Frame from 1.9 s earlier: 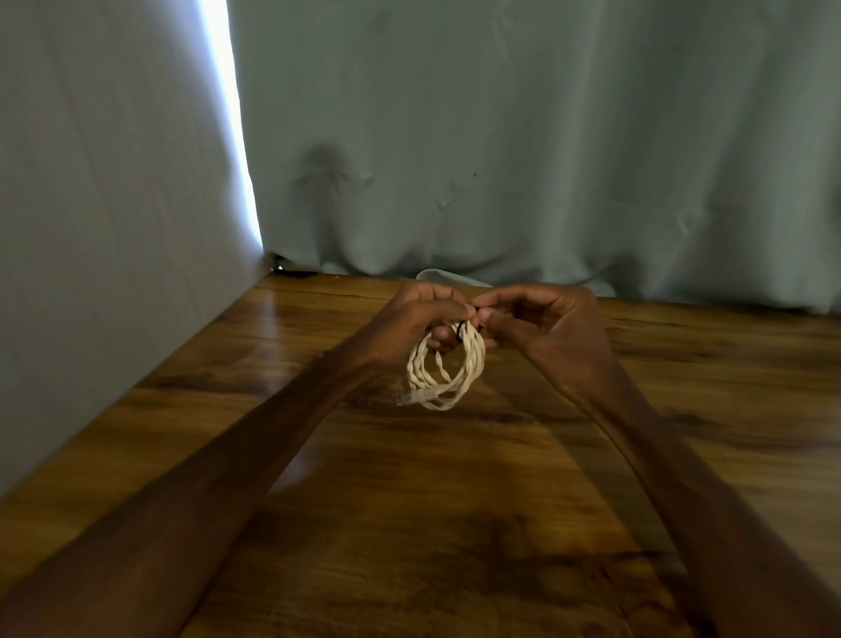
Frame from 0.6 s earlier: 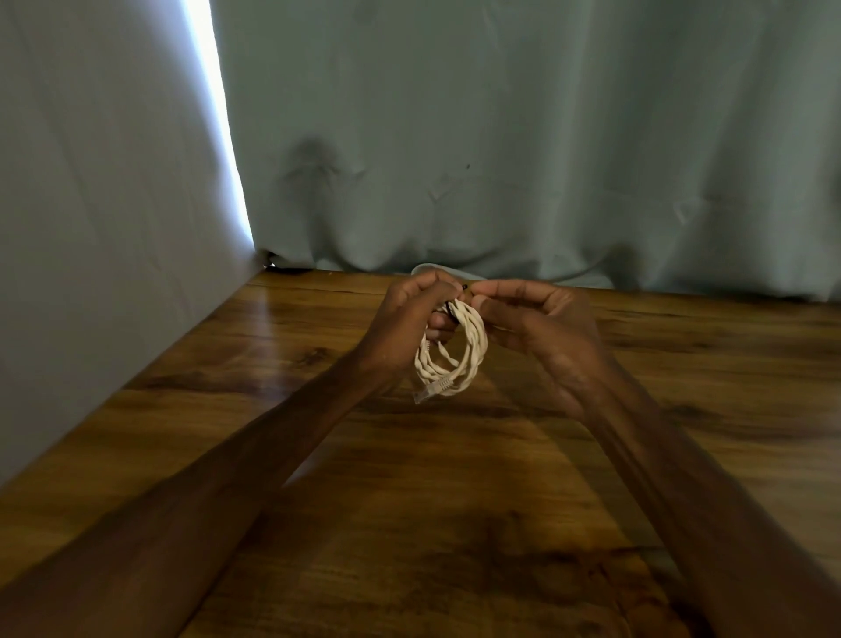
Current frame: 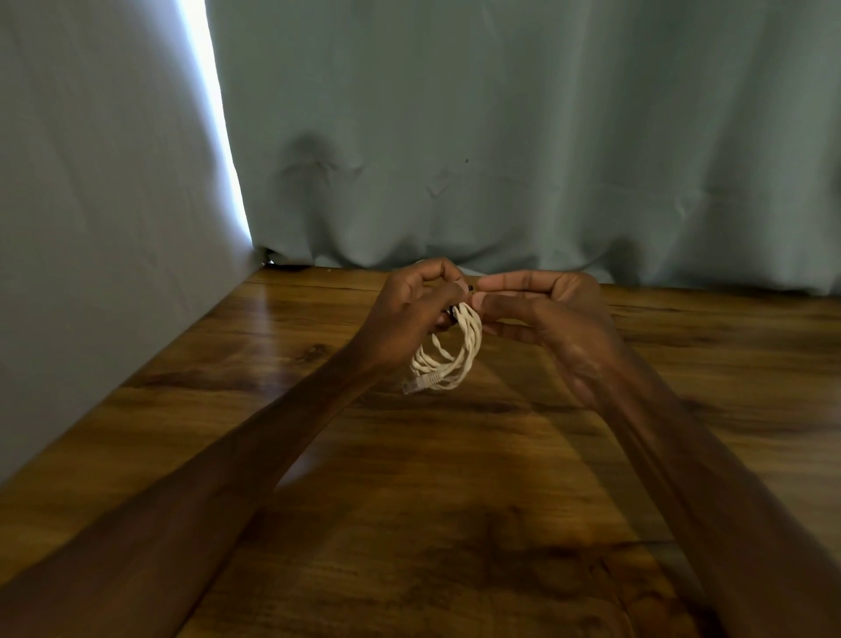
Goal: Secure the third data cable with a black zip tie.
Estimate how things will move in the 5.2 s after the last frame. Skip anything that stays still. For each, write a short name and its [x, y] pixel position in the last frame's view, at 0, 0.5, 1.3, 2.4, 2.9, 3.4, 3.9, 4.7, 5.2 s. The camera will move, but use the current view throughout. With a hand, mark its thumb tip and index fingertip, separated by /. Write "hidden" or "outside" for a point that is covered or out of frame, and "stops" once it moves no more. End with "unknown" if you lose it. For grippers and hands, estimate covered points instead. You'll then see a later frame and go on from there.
left hand: [459, 289]/[463, 298] [464, 291]/[465, 302] [466, 299]/[466, 308] [466, 297]/[463, 307] [463, 299]/[459, 309] [460, 296]/[458, 311] [489, 289]/[480, 310] [463, 285]/[463, 308] [464, 284]/[455, 309]

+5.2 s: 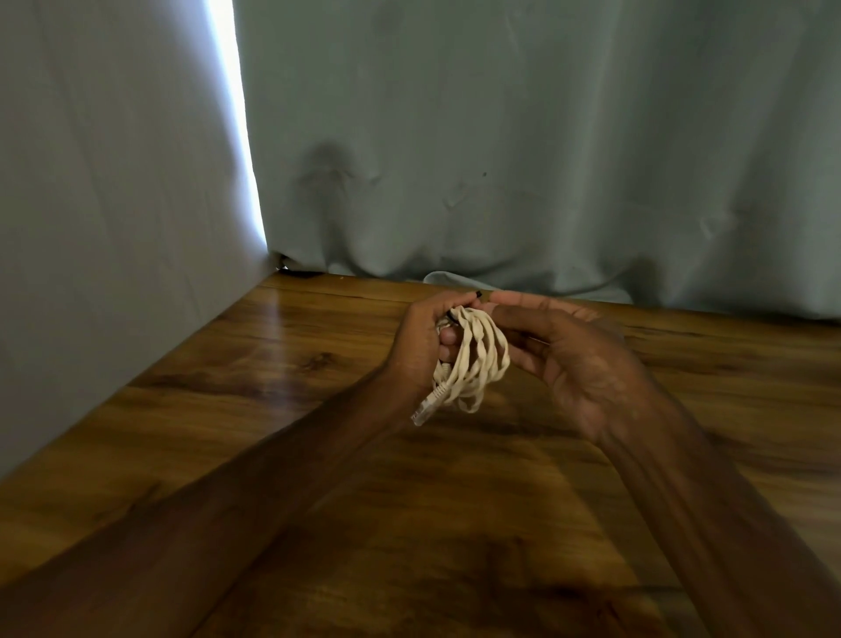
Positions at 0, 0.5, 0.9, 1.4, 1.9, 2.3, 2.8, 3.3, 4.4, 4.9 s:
coiled white data cable: [470, 359] [473, 360] [474, 362] [472, 367] [472, 368] [472, 369] [468, 370] [467, 377] [457, 391] [459, 393]
black zip tie: [468, 303] [472, 304] [478, 302] [486, 304] [484, 306] [486, 305] hidden hidden [475, 341] [474, 348]
left hand: [475, 299]/[464, 325] [474, 296]/[465, 332] [475, 297]/[472, 317] [474, 301]/[479, 316] [474, 303]/[476, 322] [473, 303]/[476, 320] [466, 306]/[464, 326] [476, 314]/[468, 337] [482, 329]/[472, 362] [478, 334]/[469, 364]
right hand: [490, 313]/[489, 303] [489, 315]/[488, 300] [490, 316]/[483, 310] [495, 316]/[486, 308] [496, 320]/[487, 308] [498, 318]/[487, 309] [494, 319]/[491, 303] [494, 331]/[481, 309] [496, 351]/[494, 336] [496, 355]/[488, 329]

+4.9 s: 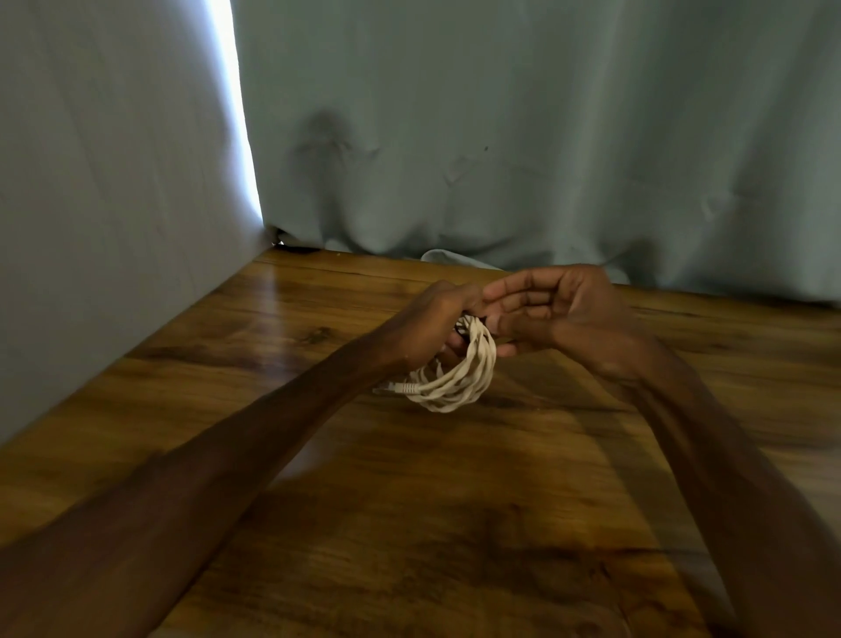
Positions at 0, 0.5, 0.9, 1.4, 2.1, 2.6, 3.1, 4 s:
coiled white data cable: [459, 366] [461, 375] [467, 364] [499, 340] [501, 341] [517, 342] [497, 328] [496, 333]
black zip tie: [474, 321] [484, 331] [493, 309] [519, 278] [524, 288] [526, 289] [500, 278] [510, 284]
left hand: [478, 307]/[469, 337] [485, 314]/[477, 346] [497, 311]/[493, 333] [507, 298]/[511, 305] [529, 305]/[515, 309] [517, 297]/[523, 319] [494, 286]/[503, 301] [496, 294]/[494, 318]
right hand: [497, 328]/[489, 302] [502, 334]/[495, 323] [508, 295]/[497, 298] [539, 269]/[527, 270] [526, 276]/[525, 276] [532, 269]/[537, 273] [517, 281]/[512, 282] [526, 266]/[535, 262]

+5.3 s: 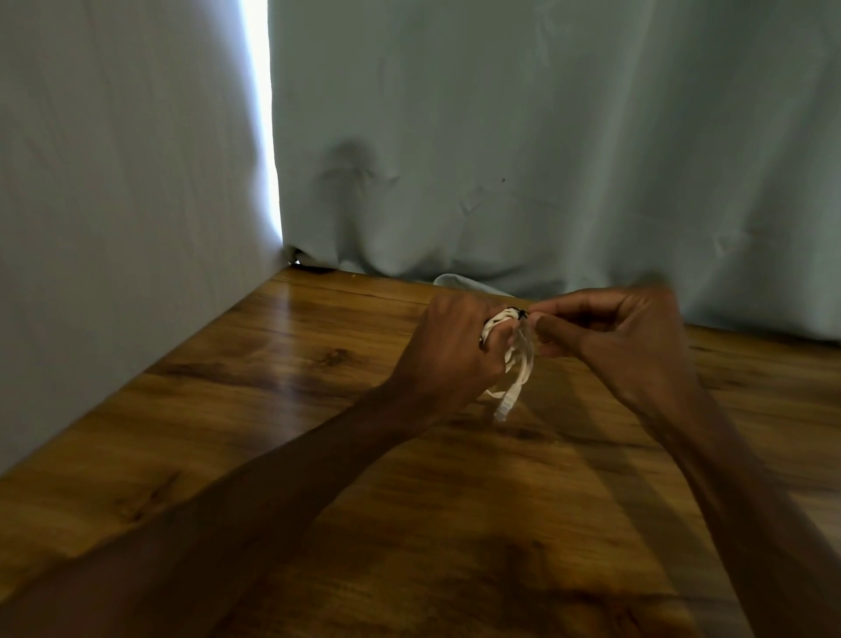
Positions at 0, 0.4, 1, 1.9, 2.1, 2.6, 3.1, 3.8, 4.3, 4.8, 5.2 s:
coiled white data cable: [509, 355] [511, 358] [507, 353] [520, 333] [523, 339] [515, 370] [515, 364] [518, 365] [515, 369] [509, 365] [510, 364]
black zip tie: [523, 314] [523, 316] [524, 317] [526, 331] [527, 337] [524, 333] [525, 326] [529, 327] [527, 331] [516, 321] [519, 324]
left hand: [506, 320]/[507, 336] [509, 320]/[512, 337] [510, 318]/[506, 330] [494, 372]/[500, 346] [495, 381]/[503, 351] [518, 349]/[510, 344] [511, 329]/[502, 339] [522, 329]/[511, 336] [518, 345]/[508, 339] [507, 326]/[500, 344] [506, 328]/[501, 346]
right hand: [539, 321]/[538, 308] [538, 323]/[537, 313] [543, 331]/[541, 319] [535, 336]/[539, 331] [536, 348]/[538, 339] [530, 341]/[539, 326] [538, 341]/[540, 325] [542, 340]/[544, 319] [533, 344]/[544, 328] [530, 328]/[531, 321] [539, 321]/[537, 313]

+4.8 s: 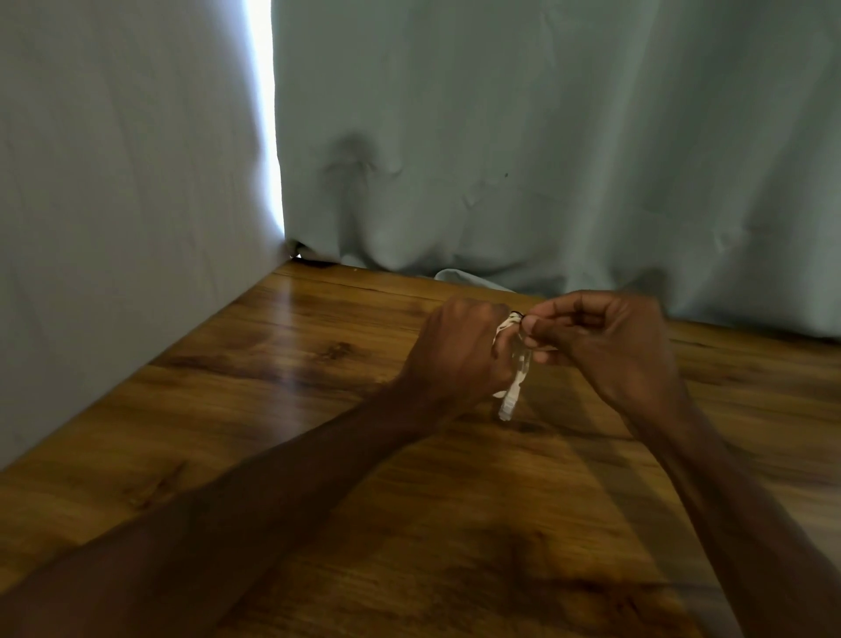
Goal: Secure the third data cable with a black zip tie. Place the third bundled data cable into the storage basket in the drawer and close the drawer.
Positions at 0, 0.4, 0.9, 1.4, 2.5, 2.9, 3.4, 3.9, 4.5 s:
coiled white data cable: [511, 359] [512, 358] [533, 371] outside hidden outside outside stops
black zip tie: [519, 316] [522, 319] [551, 331] outside hidden hidden hidden hidden hidden
left hand: [510, 320]/[502, 339] [509, 323]/[504, 340] [546, 335]/[561, 333] outside outside outside outside unknown
right hand: [533, 323]/[534, 316] [542, 316]/[540, 308] [548, 362]/[549, 332] outside unknown

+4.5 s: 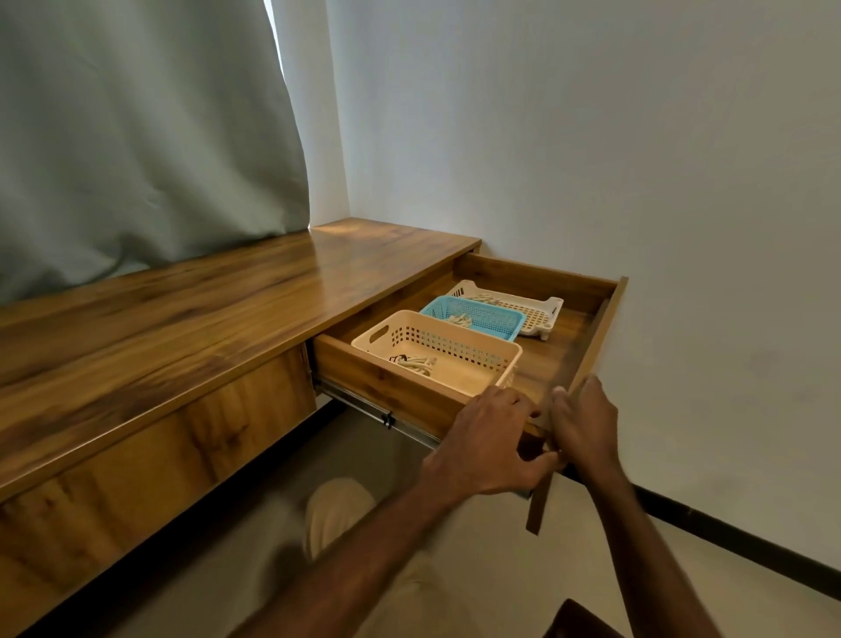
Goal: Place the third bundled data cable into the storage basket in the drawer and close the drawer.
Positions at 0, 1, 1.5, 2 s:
wooden drawer: [480, 355] [439, 338] [415, 329] [405, 325]
left hand: [560, 453]/[537, 407] [500, 366]/[476, 378] [399, 348]/[407, 351] [358, 344]/[370, 343]
right hand: [559, 389]/[572, 388] [466, 349]/[493, 331] [412, 331]/[439, 313] [380, 314]/[406, 303]

